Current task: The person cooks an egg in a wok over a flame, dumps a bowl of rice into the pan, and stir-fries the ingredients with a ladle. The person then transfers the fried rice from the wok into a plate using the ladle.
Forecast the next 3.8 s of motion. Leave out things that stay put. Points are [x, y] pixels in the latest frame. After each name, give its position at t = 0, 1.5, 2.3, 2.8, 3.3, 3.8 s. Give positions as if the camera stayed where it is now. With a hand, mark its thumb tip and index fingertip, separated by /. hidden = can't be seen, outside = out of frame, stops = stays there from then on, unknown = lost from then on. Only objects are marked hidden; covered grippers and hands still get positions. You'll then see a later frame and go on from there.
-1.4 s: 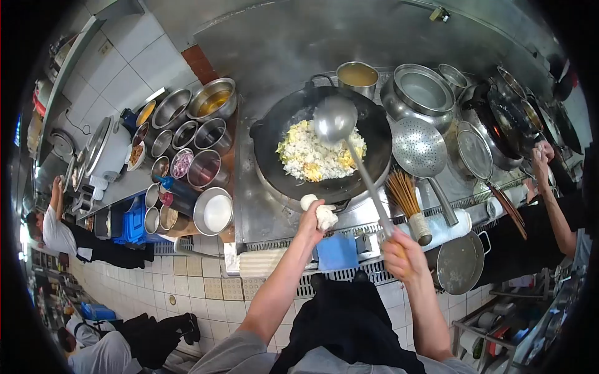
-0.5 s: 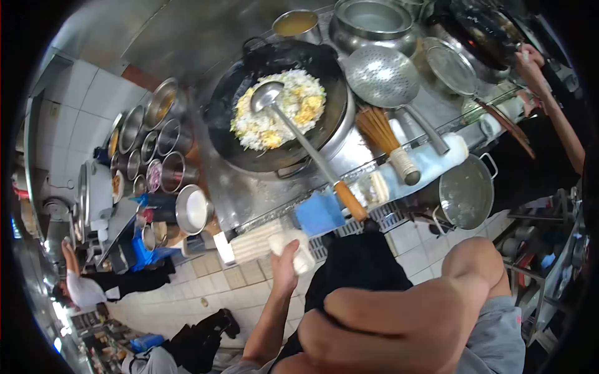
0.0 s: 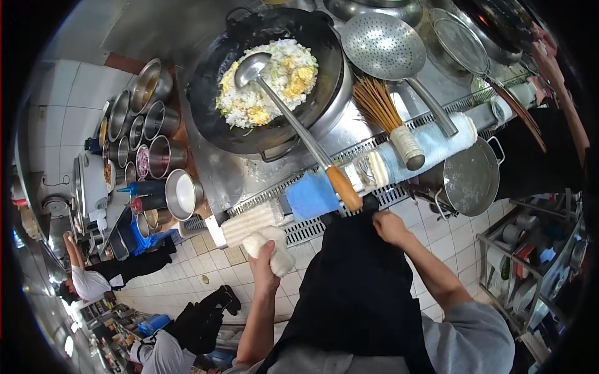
long steel ladle with wooden handle: [294, 124] [294, 124] [294, 124] [281, 109] [258, 107] [215, 77]
bunched white cloth: [271, 250] [283, 270] [259, 262] [240, 240] [259, 257] [264, 269]
left hand: [270, 243]/[267, 233] [284, 265]/[281, 256] [259, 256]/[259, 248] [242, 233]/[241, 225] [258, 250]/[257, 243] [263, 264]/[261, 257]
right hand: [376, 223]/[376, 222] [376, 201]/[376, 193] [348, 236]/[348, 226] [327, 187]/[332, 160] [339, 118]/[334, 106] [153, 29]/[176, 40]

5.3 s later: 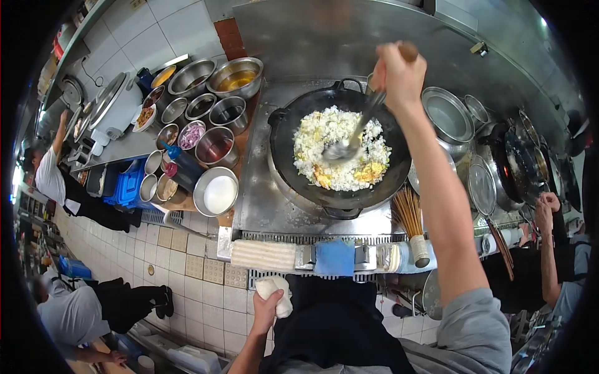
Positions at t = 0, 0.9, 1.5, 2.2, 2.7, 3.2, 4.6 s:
long steel ladle with wooden handle: [366, 116] [374, 108] [400, 149] [405, 169] [391, 143] [408, 130] [394, 145]
large black wok: [341, 147] [341, 147] [341, 147] [344, 178] [345, 167] [344, 186] [336, 150]
bunched white cloth: [275, 294] [293, 287] [319, 233] [334, 247] [328, 238] [321, 272] [305, 231]
left hand: [281, 292]/[277, 284] [294, 282]/[297, 274] [316, 219]/[323, 223] [337, 236]/[340, 236] [333, 232]/[334, 232] [328, 267]/[329, 261] [310, 223]/[309, 218]
right hand: [383, 42]/[386, 57] [413, 53]/[413, 68] [449, 91]/[453, 117] [488, 95]/[487, 115] [452, 76]/[449, 94] [485, 66]/[486, 91] [451, 108]/[452, 132]

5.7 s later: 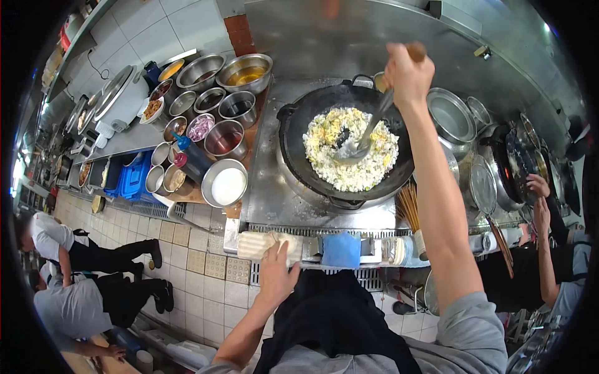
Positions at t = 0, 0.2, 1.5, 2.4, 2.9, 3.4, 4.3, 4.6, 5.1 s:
long steel ladle with wooden handle: [376, 117] [362, 119] [428, 138] [416, 143] [434, 152] [389, 124] [386, 108] [391, 110] [402, 140]
large black wok: [348, 142] [348, 142] [376, 198] [357, 184] [348, 147] [351, 146] [347, 145] [344, 145] [341, 145]
left hand: [297, 264]/[286, 243] [322, 255]/[317, 238] [368, 272]/[354, 276] [374, 234]/[358, 239] [352, 209]/[342, 211] [350, 211]/[345, 209] stops
right hand: [395, 50]/[402, 66] [382, 68]/[388, 86] [500, 79]/[499, 96] [466, 60]/[467, 79] [561, 141]/[536, 155] [426, 93]/[428, 110] [413, 43]/[415, 56] [415, 44]/[417, 56] [447, 95]/[450, 110]

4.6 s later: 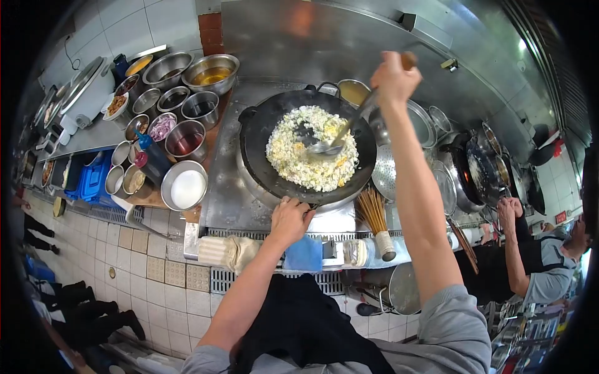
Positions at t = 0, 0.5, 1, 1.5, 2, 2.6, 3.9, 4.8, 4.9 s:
long steel ladle with wooden handle: [357, 114] [366, 142] [387, 128] [349, 130] [401, 155] [371, 150] [389, 120] [356, 137] [364, 127]
large black wok: [308, 147] [307, 147] [312, 146] [312, 148] [315, 149] [318, 158] [311, 177] [315, 146] [315, 146]
left hand: [312, 213]/[307, 211] [312, 212]/[307, 209] [314, 213]/[307, 211] [315, 214]/[309, 211] [314, 213]/[309, 211] [325, 228]/[308, 234] [326, 258]/[312, 260] [314, 213]/[307, 211] [314, 213]/[307, 211]
right hand: [387, 53]/[387, 64] [414, 101]/[416, 115] [424, 81]/[427, 100] [391, 96]/[393, 114] [455, 109]/[454, 132] [443, 97]/[437, 112] [461, 70]/[457, 85] [380, 115]/[386, 133] [379, 79]/[389, 99]

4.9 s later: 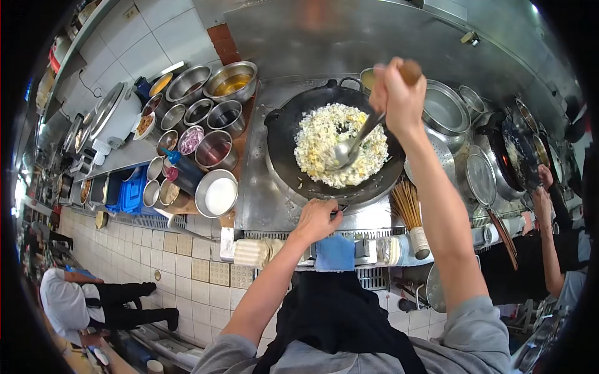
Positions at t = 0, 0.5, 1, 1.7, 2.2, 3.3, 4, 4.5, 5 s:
long steel ladle with wooden handle: [370, 124] [347, 105] [359, 120] [350, 125] [413, 134] [411, 133] [370, 152] [353, 129] [356, 116]
large black wok: [336, 145] [331, 145] [331, 145] [332, 146] [336, 146] [335, 202] [335, 147] stops
left hand: [340, 213]/[333, 211] [339, 213]/[332, 211] [339, 213]/[332, 212] [337, 213]/[331, 213] [337, 212]/[330, 211] [358, 280]/[343, 282] [341, 213]/[329, 216] stops
right hand: [378, 69]/[392, 88] [385, 63]/[385, 79] [375, 41]/[390, 57] [374, 84]/[383, 103] [470, 92]/[465, 107] [483, 63]/[484, 81] [416, 111]/[414, 130] [387, 94]/[390, 114] [364, 46]/[373, 62]

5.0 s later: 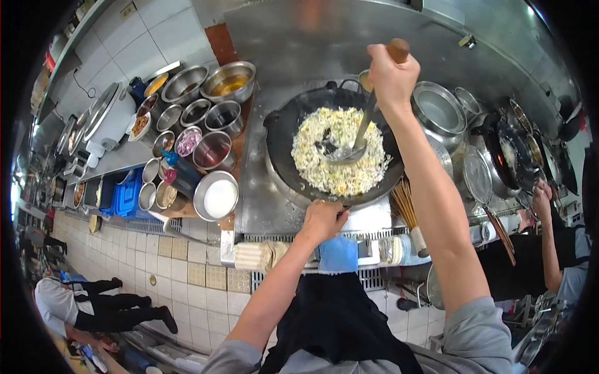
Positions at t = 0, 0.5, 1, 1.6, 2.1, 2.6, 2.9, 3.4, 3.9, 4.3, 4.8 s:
long steel ladle with wooden handle: [367, 117] [394, 147] [359, 130] [385, 171] [358, 179] [359, 183] [368, 223] [367, 223] [340, 159] [362, 177] [395, 245]
large black wok: [336, 147] [334, 146] [334, 147] [334, 147] [333, 147] [332, 150] [331, 150] [331, 149] [334, 148] [334, 147] [333, 190]
left hand: [346, 215]/[336, 217] [346, 212]/[335, 216] [343, 217]/[334, 217] [342, 215]/[333, 216] [341, 214]/[333, 214] [342, 215]/[335, 215] [341, 214]/[334, 215] [342, 215]/[336, 215] [342, 215]/[335, 214] [342, 215]/[335, 215] [358, 254]/[344, 259]
right hand: [375, 49]/[384, 64] [429, 88]/[434, 111] [391, 87]/[399, 110] [430, 161]/[432, 180] [390, 215]/[391, 204] [369, 254]/[372, 243] [390, 288]/[396, 263] [393, 285]/[395, 256] [355, 210]/[361, 184] [388, 231]/[387, 206] [445, 322]/[446, 283]

